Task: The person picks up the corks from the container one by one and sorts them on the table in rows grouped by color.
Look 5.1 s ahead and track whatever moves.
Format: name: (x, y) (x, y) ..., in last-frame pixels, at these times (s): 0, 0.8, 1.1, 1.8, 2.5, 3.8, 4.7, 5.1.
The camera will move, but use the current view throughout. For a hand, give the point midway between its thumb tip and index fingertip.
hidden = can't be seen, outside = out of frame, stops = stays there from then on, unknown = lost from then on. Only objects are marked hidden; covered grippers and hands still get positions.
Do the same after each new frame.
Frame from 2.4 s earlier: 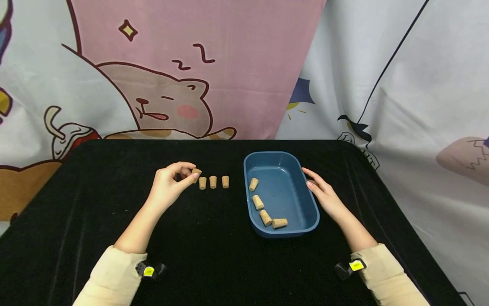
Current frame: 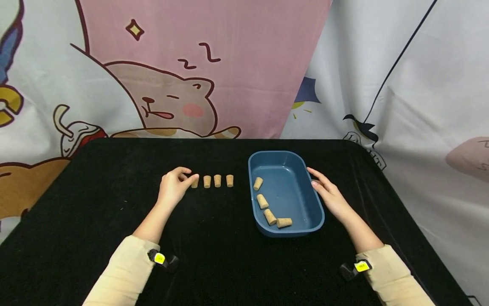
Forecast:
pale cork: (284, 223) (284, 223) (284, 223) (284, 223) (284, 223) (288, 219) (290, 205) (281, 193)
left hand: (198, 174) (228, 175) (249, 183) (280, 202) (291, 219) (292, 220) (293, 204) (286, 190)

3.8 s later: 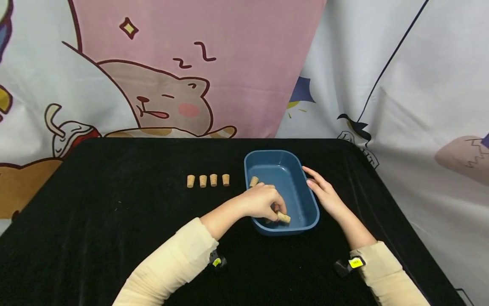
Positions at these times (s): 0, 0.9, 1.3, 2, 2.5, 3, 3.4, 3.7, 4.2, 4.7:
pale cork: (283, 218) (285, 203) (277, 192) (245, 180) (228, 187) (226, 194) (226, 197) stops
left hand: (287, 219) (289, 203) (282, 189) (246, 176) (232, 182) (232, 189) (232, 192) (232, 193) (231, 192) (239, 180)

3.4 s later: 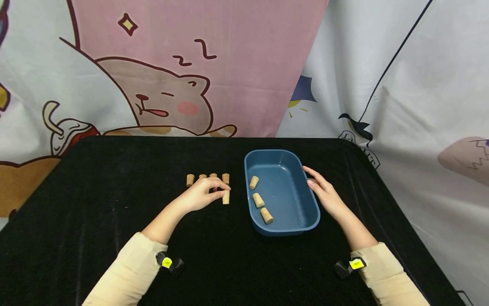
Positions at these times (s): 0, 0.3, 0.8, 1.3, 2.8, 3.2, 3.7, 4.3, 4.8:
pale cork: (254, 182) (254, 182) (254, 182) (254, 182) (254, 182) (255, 183) (257, 180) (260, 177) (256, 172)
left hand: (232, 192) (233, 193) (231, 192) (239, 180) (265, 176) (263, 177) (261, 173) (267, 177) (262, 173)

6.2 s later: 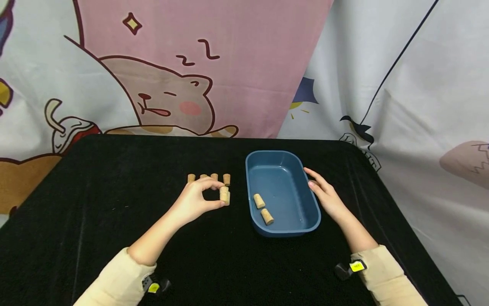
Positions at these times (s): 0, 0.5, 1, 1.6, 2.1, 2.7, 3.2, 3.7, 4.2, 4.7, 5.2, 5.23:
pale cork: (224, 194) (215, 195) (212, 198) stops
left hand: (229, 195) (221, 196) (218, 200) (219, 199) (221, 194) (254, 188) (272, 191) (273, 197) (269, 200) (265, 205) (271, 201) (271, 200)

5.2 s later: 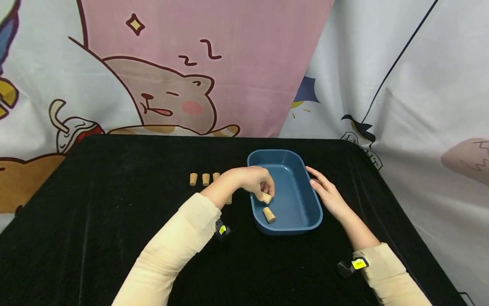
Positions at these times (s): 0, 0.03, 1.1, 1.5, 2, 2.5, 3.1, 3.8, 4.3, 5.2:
pale cork: (266, 198) (267, 197) (259, 180) (242, 174) (222, 177) (210, 187) (204, 194) (205, 195) (205, 195) hidden
left hand: (273, 200) (273, 199) (267, 180) (247, 173) (228, 177) (215, 185) (209, 193) (210, 194) (209, 192) (249, 181)

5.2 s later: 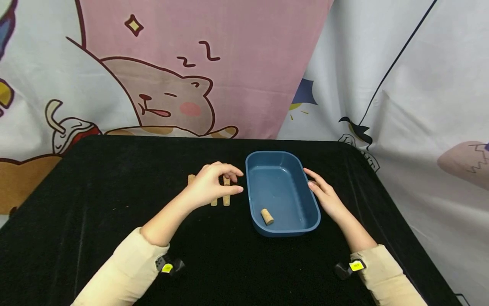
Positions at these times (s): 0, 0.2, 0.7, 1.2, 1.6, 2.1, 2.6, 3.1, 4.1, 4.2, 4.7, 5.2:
pale cork: (267, 217) (267, 217) (267, 217) (267, 217) (267, 217) (268, 218) (279, 211) (282, 201) (251, 182) (246, 181) (217, 182) (198, 191)
left hand: (247, 183) (262, 190) (278, 208) (278, 213) (275, 218) (274, 221) (286, 211) (289, 201) (255, 183) (250, 182) (222, 183) (203, 190)

